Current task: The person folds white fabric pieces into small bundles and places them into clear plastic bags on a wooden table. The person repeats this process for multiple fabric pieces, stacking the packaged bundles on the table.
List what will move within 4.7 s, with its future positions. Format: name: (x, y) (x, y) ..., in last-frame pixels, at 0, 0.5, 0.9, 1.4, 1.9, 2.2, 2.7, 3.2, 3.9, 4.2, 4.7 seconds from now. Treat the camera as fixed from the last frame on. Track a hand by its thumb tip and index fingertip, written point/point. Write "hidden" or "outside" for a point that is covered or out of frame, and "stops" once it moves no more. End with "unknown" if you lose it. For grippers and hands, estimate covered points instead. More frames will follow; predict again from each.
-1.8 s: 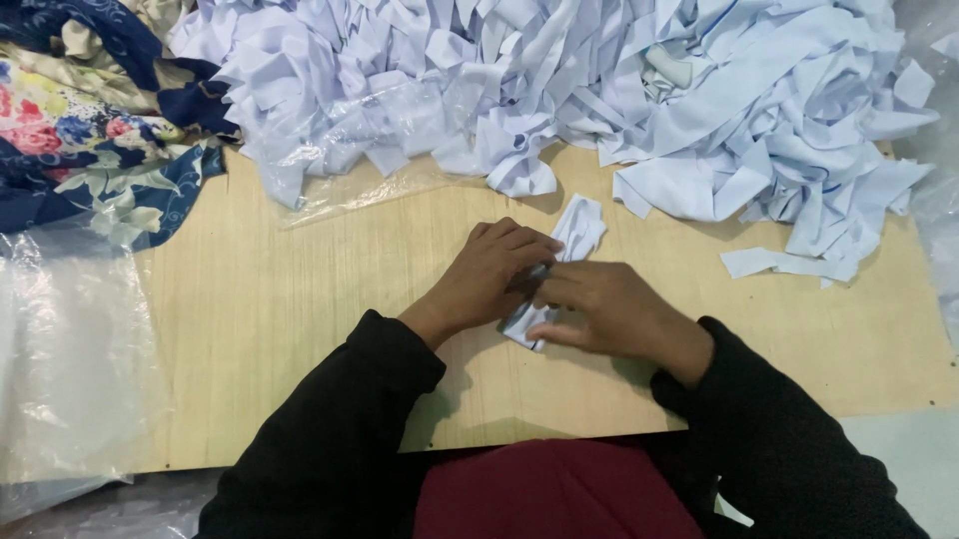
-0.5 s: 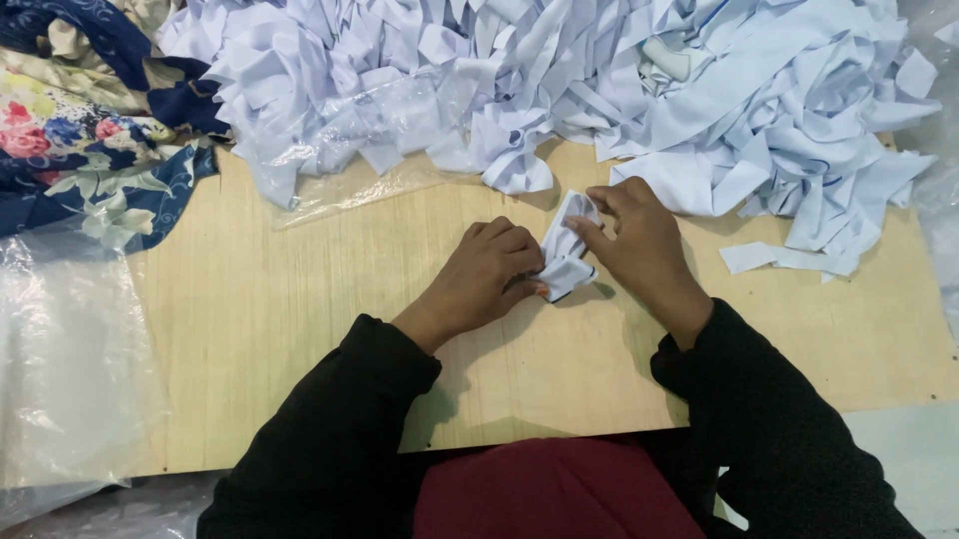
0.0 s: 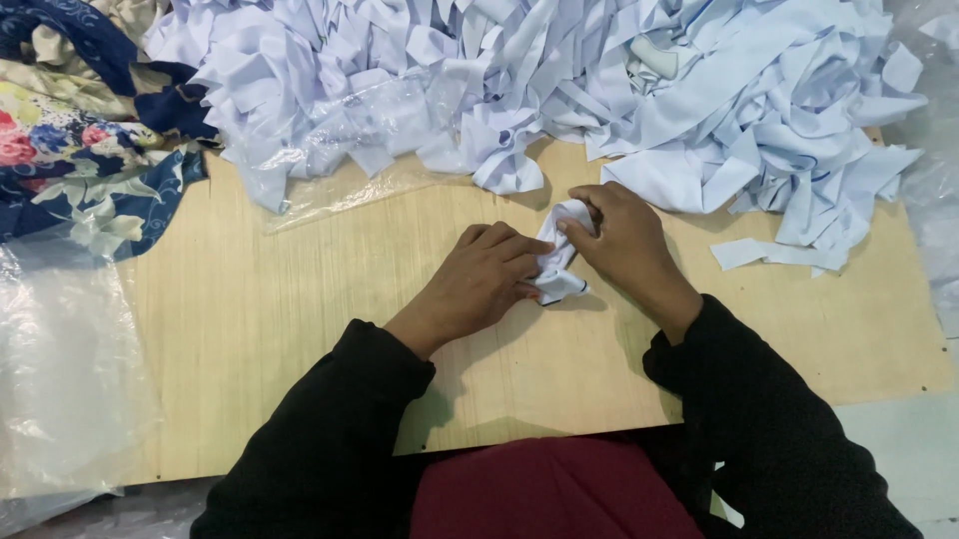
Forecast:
small white fabric piece with dark edge: (560, 258) (562, 254) (557, 259) (557, 276) (558, 263) (557, 265) (457, 194) (411, 189) (489, 123) (478, 166) (481, 180)
small clear plastic bag: (360, 156) (360, 156) (360, 156) (360, 156) (360, 156) (360, 156) (360, 156) (360, 156) (375, 198) (374, 217) (375, 217)
left hand: (538, 294)/(529, 280) (539, 295)/(526, 282) (536, 295)/(527, 280) (544, 294)/(537, 275) (544, 270)/(541, 249) (542, 276)/(536, 245) (472, 206)/(457, 180) (418, 185)/(411, 173) (435, 194)/(422, 158) (451, 200)/(433, 186) (455, 204)/(450, 202)
right hand: (565, 221)/(574, 201) (555, 223)/(568, 196) (564, 234)/(564, 214) (572, 263)/(552, 266) (556, 245)/(554, 232) (550, 256)/(553, 238) (465, 192)/(478, 172) (428, 181)/(425, 161) (513, 113)/(512, 102) (495, 151)/(495, 141) (496, 168)/(493, 160)

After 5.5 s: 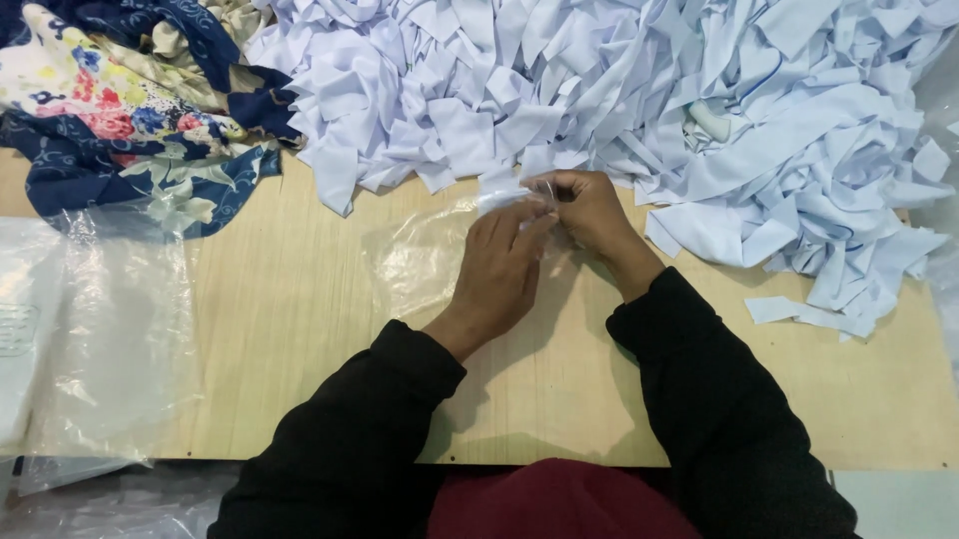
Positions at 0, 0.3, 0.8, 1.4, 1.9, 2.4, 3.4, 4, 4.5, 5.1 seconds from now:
small white fabric piece with dark edge: (509, 196) (520, 230) (519, 251) (503, 261) (498, 251) (490, 255) (469, 238) (486, 234) (478, 238) (446, 262)
small clear plastic bag: (457, 252) (487, 285) (510, 317) (503, 319) (502, 294) (498, 290) (486, 199) (499, 163) (503, 166) (501, 245)
left hand: (533, 246)/(548, 218) (503, 223)/(489, 194) (523, 262)/(516, 259) (522, 248)/(521, 237) (515, 226)/(512, 200) (525, 244)/(523, 212) (480, 193)/(464, 182) (489, 199)/(482, 178) (505, 220)/(493, 191) (468, 272)/(474, 238)
right hand: (526, 202)/(524, 184) (533, 218)/(531, 196) (536, 208)/(533, 216) (518, 231)/(511, 221) (511, 233)/(507, 203) (511, 220)/(507, 209) (479, 231)/(489, 218) (502, 214)/(501, 204) (496, 222)/(500, 207) (552, 169)/(575, 137)

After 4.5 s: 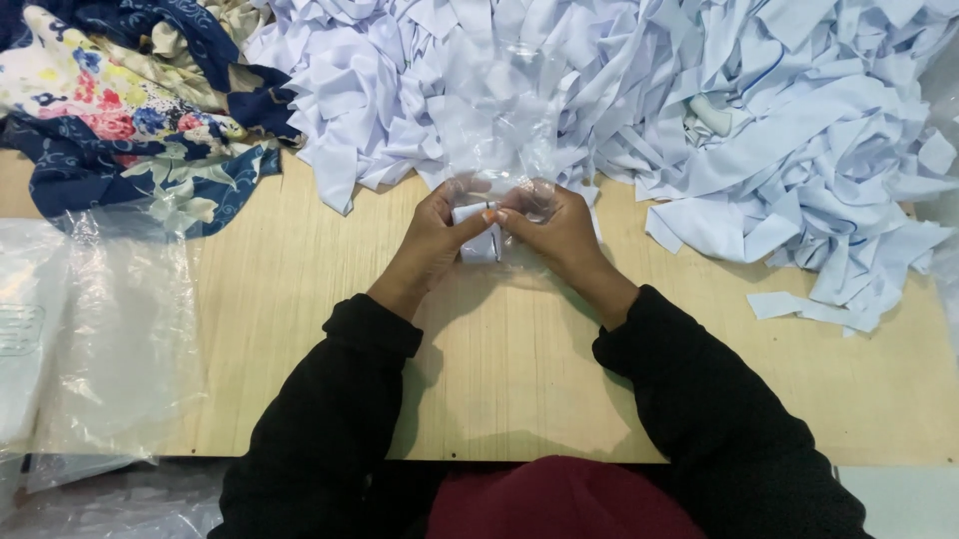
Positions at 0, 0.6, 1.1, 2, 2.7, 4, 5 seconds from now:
small white fabric piece with dark edge: (478, 235) (445, 259) (450, 227) (440, 189) stops
small clear plastic bag: (502, 162) (500, 241) (506, 215) (500, 182) (527, 190) stops
tapered white fabric piece with dark edge: hidden hidden hidden (687, 220) (722, 238) (582, 259) (585, 236)
left hand: (505, 216)/(492, 187) (468, 269)/(474, 234) (450, 241)/(446, 213) (422, 206)/(440, 201) (683, 251)/(713, 214) (498, 222)/(492, 247) (483, 200)/(481, 198)
right hand: (495, 218)/(500, 203) (551, 165)/(575, 131) (576, 171)/(575, 163) (694, 121)/(691, 89) (716, 243)/(715, 234) (678, 221)/(668, 224) (780, 181)/(800, 167)

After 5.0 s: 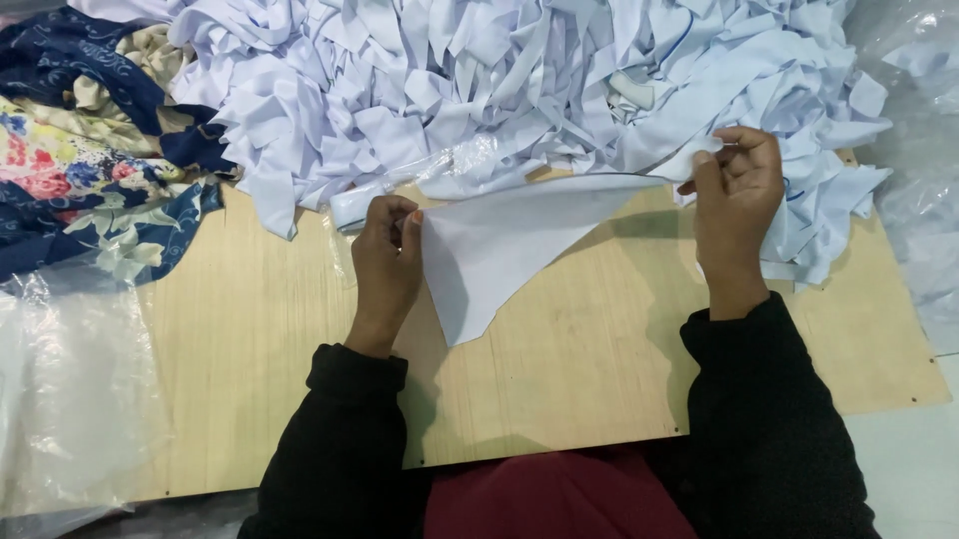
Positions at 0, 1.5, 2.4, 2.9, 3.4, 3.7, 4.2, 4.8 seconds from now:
left hand: (414, 214)/(413, 213) (480, 243)/(484, 251) (510, 259)/(503, 258) (487, 277)/(483, 276) (465, 305)/(464, 288) (477, 335)/(476, 304) (467, 296)/(471, 294) (472, 252)/(465, 243)
right hand: (700, 156)/(715, 140) (666, 205)/(607, 216) (608, 210)/(605, 203) (607, 211)/(604, 204) (589, 238)/(586, 217) (596, 243)/(587, 225) (582, 285)/(583, 268) (567, 268)/(566, 255)

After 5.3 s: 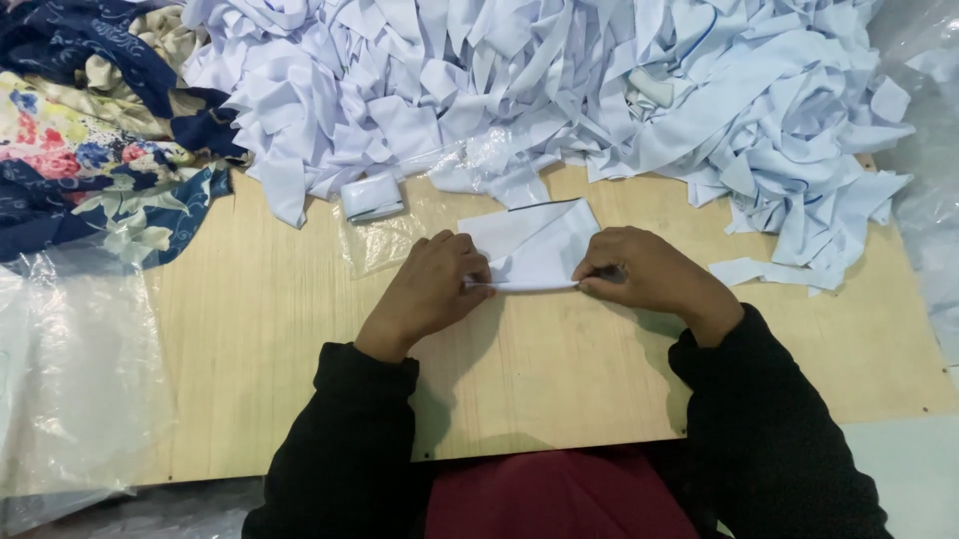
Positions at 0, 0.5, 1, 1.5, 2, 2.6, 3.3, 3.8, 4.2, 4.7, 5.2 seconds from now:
tapered white fabric piece with dark edge: (530, 249) (540, 254) (541, 254) (541, 255) (541, 266) (541, 268) (541, 285) (545, 270) (552, 268) (529, 278) (488, 237)
left hand: (490, 288)/(482, 282) (473, 268)/(472, 263) (462, 254)/(455, 249) (477, 255)/(460, 231) (463, 251)/(472, 244) (472, 257)/(470, 243) (478, 292)/(485, 288) (491, 308)/(489, 308) (500, 311)/(498, 310) (522, 278)/(518, 228) (501, 247)/(516, 229)
right hand: (577, 283)/(580, 280) (599, 220)/(593, 210) (590, 218)/(587, 198) (589, 224)/(586, 206) (602, 231)/(590, 226) (590, 238)/(586, 226) (597, 296)/(595, 294) (601, 262)/(596, 259) (592, 251)/(598, 228) (563, 230)/(558, 207) (504, 182)/(506, 154)

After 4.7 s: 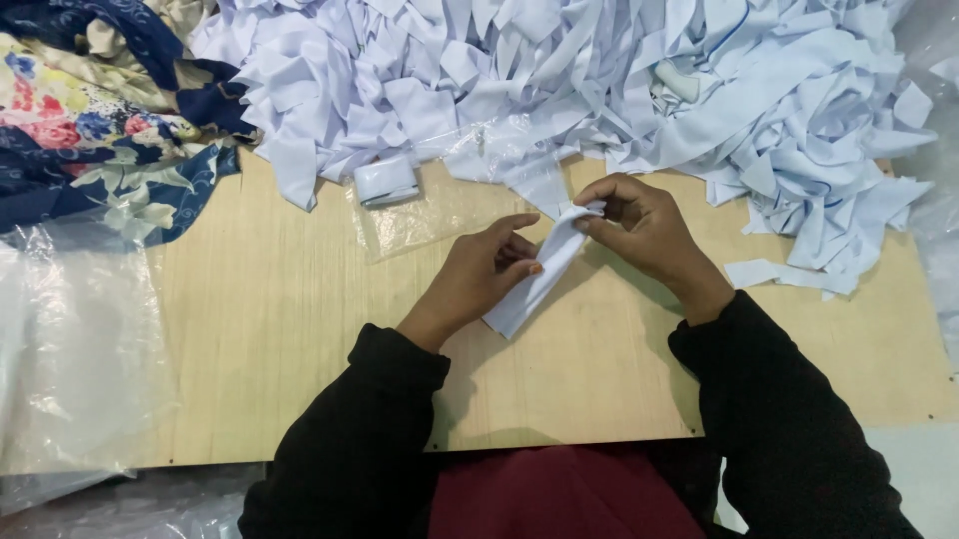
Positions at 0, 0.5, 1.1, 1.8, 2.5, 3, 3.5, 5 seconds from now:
tapered white fabric piece with dark edge: (544, 271) (505, 227) (458, 214) (470, 208) (470, 203) (462, 203) (496, 222) (542, 181)
left hand: (538, 270)/(535, 219) (518, 238)/(533, 221) (475, 200)/(481, 183) (484, 199)/(496, 188) (489, 221)/(490, 177) (472, 225)/(482, 183) (490, 220)/(510, 202) (499, 226)/(495, 207)
right hand: (581, 223)/(577, 199) (524, 171)/(527, 143) (480, 241)/(470, 240) (489, 238)/(492, 231) (489, 244)/(501, 218) (477, 252)/(476, 248) (505, 229)/(490, 210) (567, 174)/(566, 159)

